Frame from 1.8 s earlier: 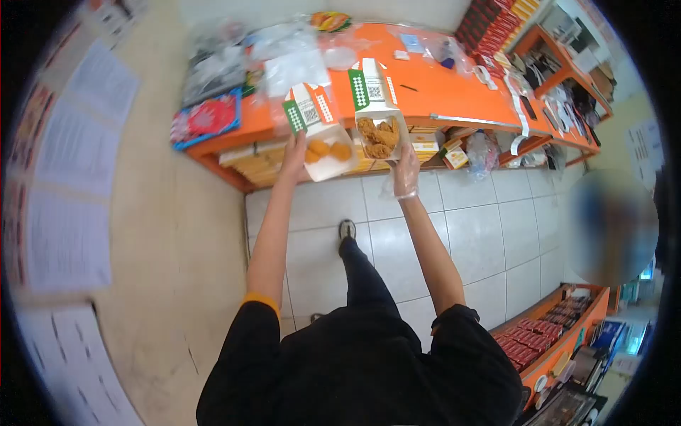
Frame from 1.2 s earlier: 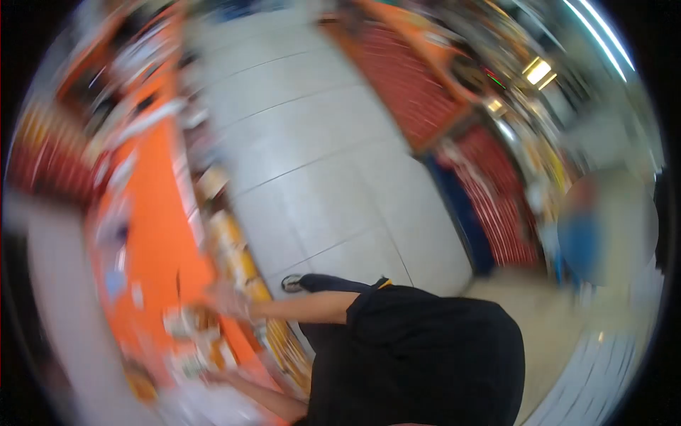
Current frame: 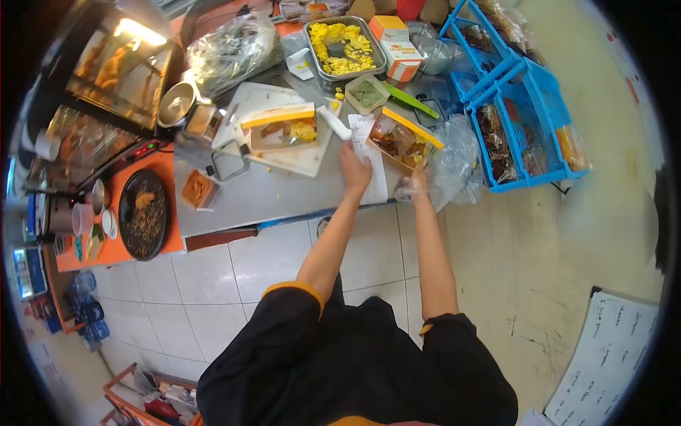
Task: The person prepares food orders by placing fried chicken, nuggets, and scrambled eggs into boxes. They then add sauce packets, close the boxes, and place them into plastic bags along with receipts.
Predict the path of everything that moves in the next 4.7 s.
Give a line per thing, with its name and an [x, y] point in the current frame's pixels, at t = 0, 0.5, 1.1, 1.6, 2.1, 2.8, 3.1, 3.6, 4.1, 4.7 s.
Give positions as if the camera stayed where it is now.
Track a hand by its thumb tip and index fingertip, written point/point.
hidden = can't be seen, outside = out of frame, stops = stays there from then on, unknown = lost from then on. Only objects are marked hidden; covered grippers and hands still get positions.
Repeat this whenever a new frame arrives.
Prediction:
large yellow and white meal box: [404, 140] [400, 136] [460, 255] outside outside outside hidden hidden hidden hidden
white paper receipt: [368, 158] [290, 197] [389, 266] outside outside outside hidden hidden hidden hidden
left hand: [366, 158]/[350, 142] [287, 210]/[285, 182] [372, 251]/[387, 220] outside outside outside outside [174, 371]/[171, 366] [100, 273]/[101, 270] [59, 222]/[58, 214]
right hand: [416, 160]/[419, 162] [426, 161]/[427, 160] [432, 280]/[443, 270] outside outside outside outside [144, 292]/[144, 282] [124, 221]/[122, 202] [119, 216]/[127, 196]

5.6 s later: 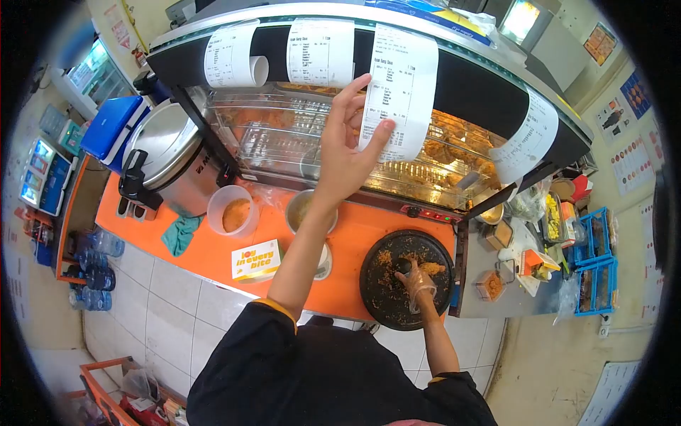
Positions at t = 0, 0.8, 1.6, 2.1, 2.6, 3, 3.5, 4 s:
white paper receipt: [399, 94] [406, 132] [333, 242] [338, 246] [348, 241] [355, 245] [473, 299] [522, 278]
small white, green and orange takeaway box: hidden hidden hidden hidden hidden hidden [595, 260] [583, 238]
left hand: [393, 124]/[366, 77] [401, 175]/[397, 112] [325, 250]/[320, 222] [338, 261]/[324, 229] [346, 260]/[331, 226] [353, 262]/[336, 228] [468, 309]/[446, 281] [514, 289]/[507, 276]
right hand: [398, 274]/[415, 261] [437, 272]/[452, 255] [430, 265]/[443, 251] [429, 270]/[442, 255] [415, 254]/[420, 234] [450, 265]/[452, 254] [455, 304]/[456, 297] [572, 250]/[577, 243]

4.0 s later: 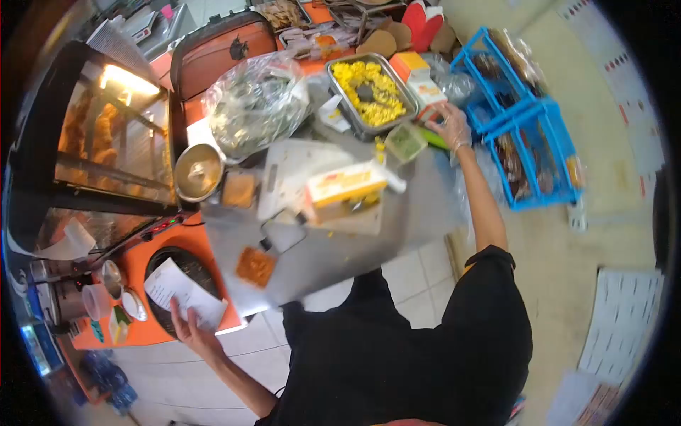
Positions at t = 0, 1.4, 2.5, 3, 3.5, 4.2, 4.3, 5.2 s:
white paper receipt: [185, 295] hidden hidden hidden hidden hidden [489, 324] outside
piece of fried chicken: hidden [169, 291] [251, 266] [399, 206] [451, 190] [479, 304] [479, 359] outside
small white, green and orange takeaway box: [429, 96] [167, 389] [211, 274] [385, 191] [437, 169] [493, 283] [495, 347] outside
small sauce packet: hidden hidden hidden hidden [473, 199] [453, 305] [467, 362] outside
left hand: [190, 310]/[171, 297] [188, 385]/[194, 381] [200, 286]/[214, 267] [362, 209]/[365, 202] [425, 182]/[422, 190] [490, 273]/[486, 270] [502, 334]/[503, 330] outside
right hand: [428, 124]/[433, 108] [174, 301]/[163, 293] [461, 232]/[468, 217] [537, 152]/[544, 151] [494, 199]/[493, 190] [487, 319]/[482, 306] [488, 382]/[487, 368] outside

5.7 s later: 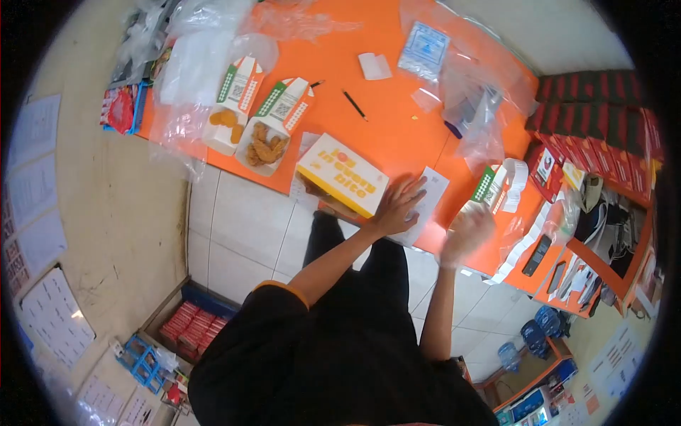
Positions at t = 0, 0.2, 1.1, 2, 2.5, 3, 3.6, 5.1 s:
white paper receipt: [421, 204] [425, 199] [439, 194] stops
piece of fried chicken: [456, 244] [467, 227] [467, 227] [467, 227] [467, 227] [467, 227] [467, 227] hidden
small white, green and orange takeaway box: [481, 198] [481, 198] [481, 198] [481, 198] [481, 198] [481, 198] [481, 198] [474, 230]
black pen: [353, 103] [353, 103] [439, 212] [418, 193] stops
left hand: [417, 213]/[422, 194] [417, 213]/[422, 191] [411, 226]/[430, 183] [430, 278]/[433, 274] [484, 272]/[485, 278] [540, 294]/[554, 282] [559, 235]/[557, 228] [462, 252]/[471, 233]
right hand: [460, 211]/[470, 201] [362, 124]/[368, 112] [431, 207]/[432, 201] [452, 315]/[443, 282] [500, 302]/[491, 281] [562, 254]/[558, 235] [498, 316]/[506, 302] [467, 249]/[477, 225]

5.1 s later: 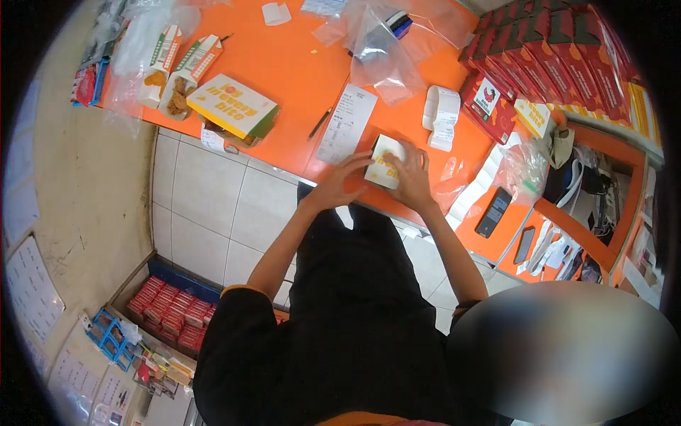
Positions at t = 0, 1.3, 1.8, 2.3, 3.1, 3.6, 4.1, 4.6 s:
small white, green and orange takeaway box: [387, 162] [402, 157] [414, 158] [399, 146] [415, 164] stops
clear plastic bag: hidden [109, 89] [124, 95] [66, 195] [269, 237] [269, 237] [214, 214] [275, 236]
left hand: [368, 184]/[375, 160] [97, 98]/[103, 95] [123, 74]/[127, 70] [64, 192]/[63, 203] [267, 251]/[264, 250] [245, 260]/[226, 263] [203, 220]/[202, 211] [267, 228]/[270, 225]
right hand: [382, 186]/[389, 156] [386, 167]/[404, 142] [391, 168]/[420, 148] [370, 157]/[386, 141] [296, 272]/[301, 239] [248, 265]/[256, 240] [209, 239]/[218, 213] [272, 244]/[288, 221]

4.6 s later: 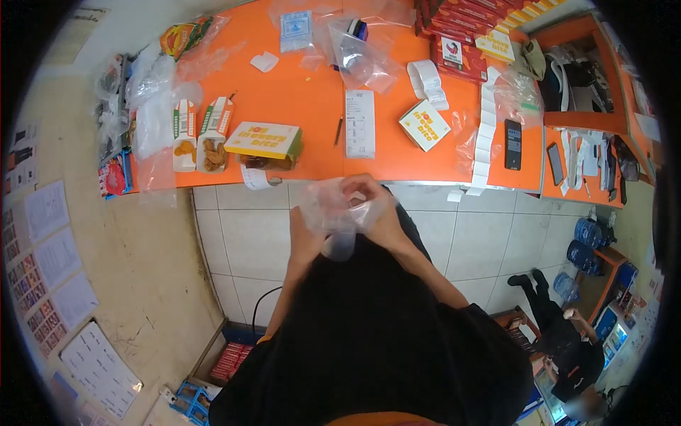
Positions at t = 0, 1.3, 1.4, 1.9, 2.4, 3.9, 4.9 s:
small white, green and orange takeaway box: [425, 126] [424, 117] [439, 123] [408, 163] [406, 159] hidden [379, 147]
clear plastic bag: [338, 208] [327, 186] [362, 183] [397, 161] [395, 157] [403, 158] [387, 156]
left hand: [330, 205]/[331, 203] [319, 188]/[320, 176] [362, 163]/[366, 157] [354, 160]/[353, 152] [377, 163]/[367, 151] [396, 150]/[390, 147] [401, 184]/[400, 184]
right hand: [338, 213]/[344, 189] [416, 139]/[430, 116] [434, 147]/[445, 117] [416, 177]/[406, 159] [416, 174]/[406, 154] [425, 197]/[420, 182] [476, 161]/[454, 156]

